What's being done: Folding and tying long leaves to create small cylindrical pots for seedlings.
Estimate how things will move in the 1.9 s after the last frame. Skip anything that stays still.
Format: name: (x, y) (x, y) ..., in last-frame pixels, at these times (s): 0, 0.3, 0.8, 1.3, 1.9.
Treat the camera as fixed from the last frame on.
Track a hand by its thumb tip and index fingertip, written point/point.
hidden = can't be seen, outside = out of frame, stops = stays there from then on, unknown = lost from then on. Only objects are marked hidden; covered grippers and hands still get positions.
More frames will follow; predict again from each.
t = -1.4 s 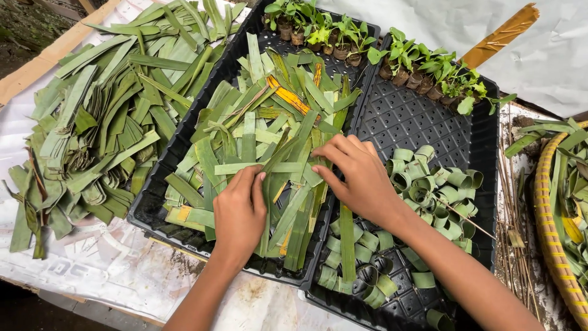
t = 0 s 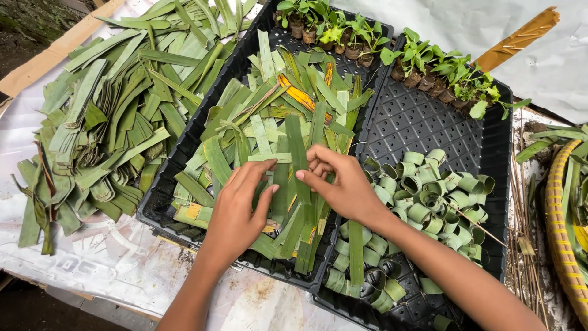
dark green leaf strip: (299, 159) (348, 208) (463, 262) (469, 258) (450, 241)
left hand: (273, 187)/(278, 164) (351, 229)/(351, 202) (462, 264)/(456, 260) (475, 243)/(478, 250) (437, 224)/(447, 221)
right hand: (301, 175)/(307, 174) (343, 212)/(333, 193) (488, 231)/(485, 215) (491, 245)/(484, 226) (460, 244)/(459, 230)

